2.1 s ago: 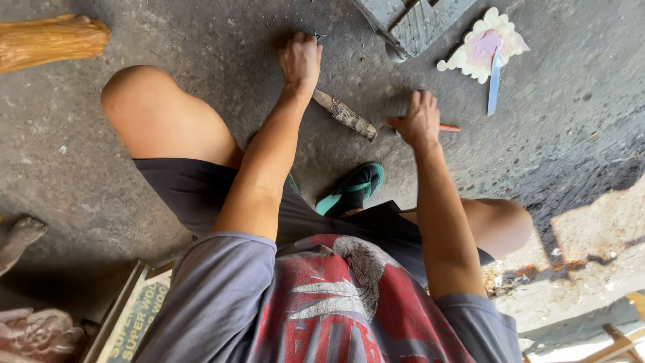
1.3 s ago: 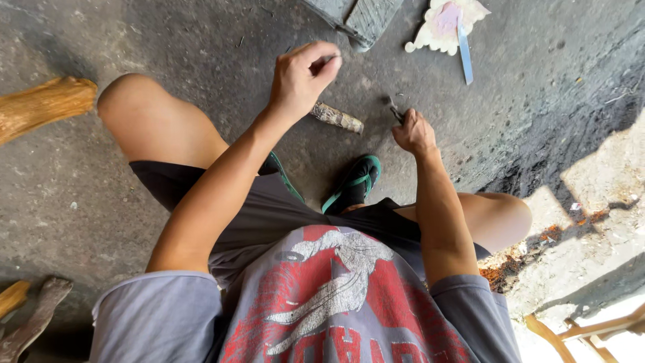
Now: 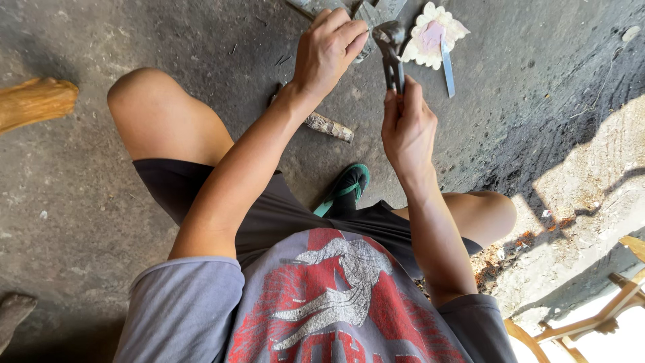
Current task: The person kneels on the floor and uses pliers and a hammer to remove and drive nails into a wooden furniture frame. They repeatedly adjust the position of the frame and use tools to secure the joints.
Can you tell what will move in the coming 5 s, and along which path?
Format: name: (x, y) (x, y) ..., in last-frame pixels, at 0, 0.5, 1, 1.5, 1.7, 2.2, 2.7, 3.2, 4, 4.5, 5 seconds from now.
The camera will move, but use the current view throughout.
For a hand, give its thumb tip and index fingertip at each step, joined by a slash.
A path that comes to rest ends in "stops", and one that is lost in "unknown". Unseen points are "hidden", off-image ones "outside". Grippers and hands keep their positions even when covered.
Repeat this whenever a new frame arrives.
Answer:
pincers with orange handles: (395, 77) (398, 68) (417, 66) (401, 77) (406, 71) (395, 66) (398, 70) (394, 67) (395, 62) (389, 59) (387, 58)
right hand: (391, 88)/(402, 73) (391, 85)/(401, 69) (413, 87)/(428, 78) (398, 98)/(405, 87) (399, 90)/(409, 76) (395, 88)/(403, 72) (393, 89)/(403, 73) (388, 89)/(393, 78) (382, 85)/(412, 60) (380, 79)/(407, 43) (380, 77)/(404, 43)

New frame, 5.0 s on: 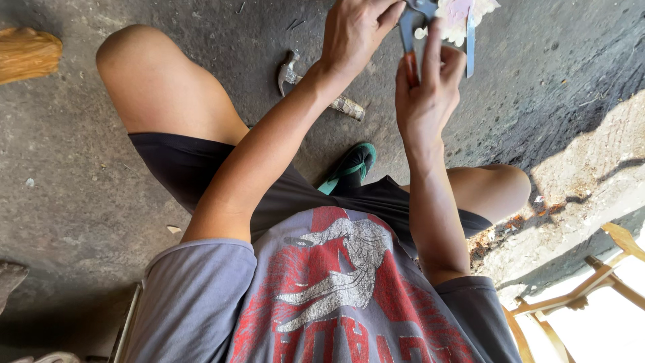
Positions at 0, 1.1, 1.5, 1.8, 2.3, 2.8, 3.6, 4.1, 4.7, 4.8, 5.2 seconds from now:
pincers with orange handles: (419, 42) (469, 61) (483, 19) (469, 16) (464, 14) (464, 15) (460, 4) (468, 1) outside outside outside
left hand: (404, 7)/(402, 0) (456, 38)/(474, 18) (446, 4)/outside unknown
right hand: (408, 62)/(442, 27) (484, 81)/(493, 60) outside/(518, 18) (530, 4)/(500, 14) outside/(494, 6) outside/(528, 2) outside outside outside outside outside

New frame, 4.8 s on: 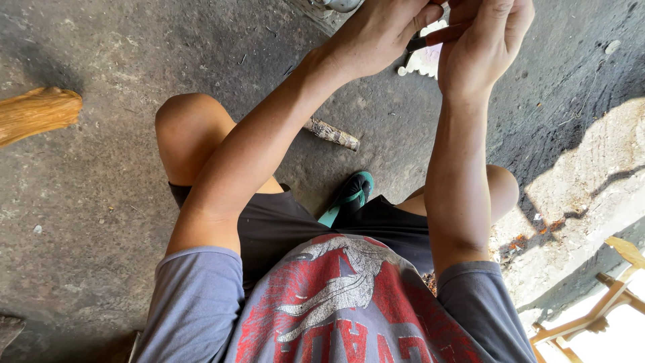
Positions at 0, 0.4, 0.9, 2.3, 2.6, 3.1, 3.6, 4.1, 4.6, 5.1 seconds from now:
pincers with orange handles: (437, 33) (444, 25) outside (464, 36) (460, 33) (476, 53) (427, 84) (356, 95) (356, 101) (356, 101)
claw hammer with wooden handle: (317, 128) (317, 128) (317, 128) (317, 128) (317, 128) (317, 128) (317, 128) (317, 128) (321, 126) (455, 208)
left hand: (438, 12)/(440, 5) (433, 45)/outside (443, 40)/outside (463, 36)/(472, 15) (460, 34)/(458, 14) (387, 40)/(383, 29) (448, 86)/(440, 83) (292, 50)/(298, 51) (284, 34)/(288, 24) (275, 153)/(277, 148)
right hand: outside outside outside (556, 16)/(536, 14) (561, 34)/(506, 30) (583, 48)/(533, 43) (498, 61)/(467, 58) (373, 100)/(380, 99) (328, 151)/(339, 132) (469, 264)/(467, 249)

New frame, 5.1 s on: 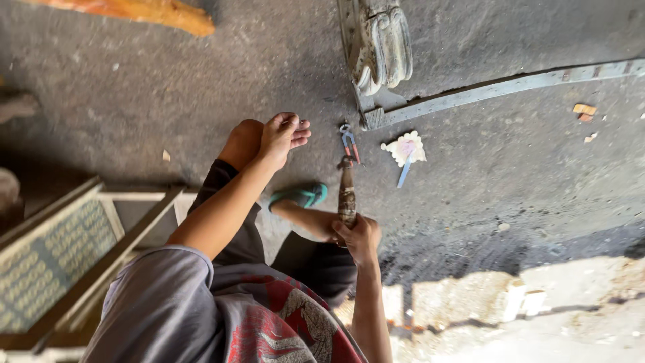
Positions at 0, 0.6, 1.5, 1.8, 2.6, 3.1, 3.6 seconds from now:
claw hammer with wooden handle: (347, 194) (405, 164) (367, 55) outside (334, 32) (342, 43) (320, 51)
small metal nail: hidden hidden hidden hidden (351, 87) (364, 94) hidden
left hand: (296, 120)/(298, 119) (278, 144)/(280, 145) (273, 141)/(281, 143) (309, 131)/(314, 127) (349, 74)/(348, 73) (360, 78)/(359, 77) (350, 70)/(349, 71)
right hand: (336, 222)/(341, 221) (397, 219)/(401, 211) (393, 131)/(395, 108) (421, 65)/(416, 35) (347, 79)/(368, 59) (355, 90)/(373, 68) (328, 99)/(343, 75)

